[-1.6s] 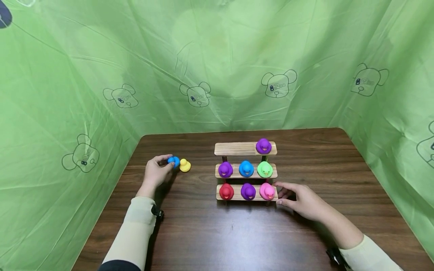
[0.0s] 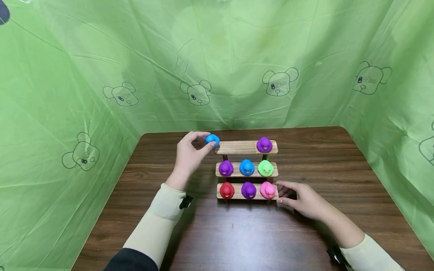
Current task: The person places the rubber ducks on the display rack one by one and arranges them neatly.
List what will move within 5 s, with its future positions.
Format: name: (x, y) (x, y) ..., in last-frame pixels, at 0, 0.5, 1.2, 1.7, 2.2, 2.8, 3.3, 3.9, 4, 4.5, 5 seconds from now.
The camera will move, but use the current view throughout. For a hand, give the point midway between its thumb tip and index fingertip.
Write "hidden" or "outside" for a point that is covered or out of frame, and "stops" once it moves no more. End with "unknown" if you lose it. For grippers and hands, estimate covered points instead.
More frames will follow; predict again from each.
blue rubber duck: (213, 141) (231, 140) (246, 145) stops
left hand: (211, 139) (231, 138) (247, 144) (248, 144) (247, 144) (217, 140) (192, 147) (183, 160) (183, 161) (183, 162) (184, 165)

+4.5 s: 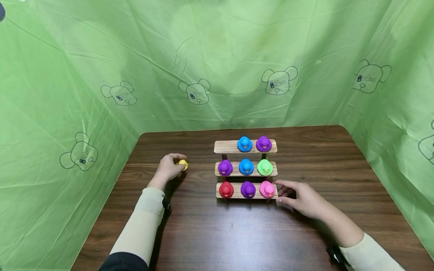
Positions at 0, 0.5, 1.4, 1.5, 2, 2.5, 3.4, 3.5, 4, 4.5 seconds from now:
yellow rubber duck: (183, 165) (182, 165) (185, 153) (187, 151) (199, 141) (212, 141) (226, 144) stops
left hand: (183, 162) (184, 165) (185, 151) (186, 148) (199, 139) (212, 139) (227, 142) stops

